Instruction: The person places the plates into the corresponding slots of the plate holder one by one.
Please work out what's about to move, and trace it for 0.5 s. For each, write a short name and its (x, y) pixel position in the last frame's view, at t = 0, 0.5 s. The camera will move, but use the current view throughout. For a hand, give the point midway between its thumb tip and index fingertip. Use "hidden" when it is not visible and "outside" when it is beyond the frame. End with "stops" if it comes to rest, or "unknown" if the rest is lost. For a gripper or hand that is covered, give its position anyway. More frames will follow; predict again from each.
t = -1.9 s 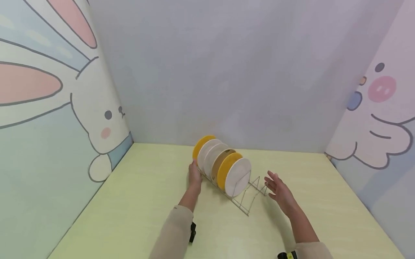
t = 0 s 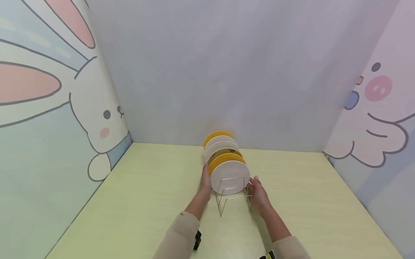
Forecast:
right hand: (253, 179) (249, 171)

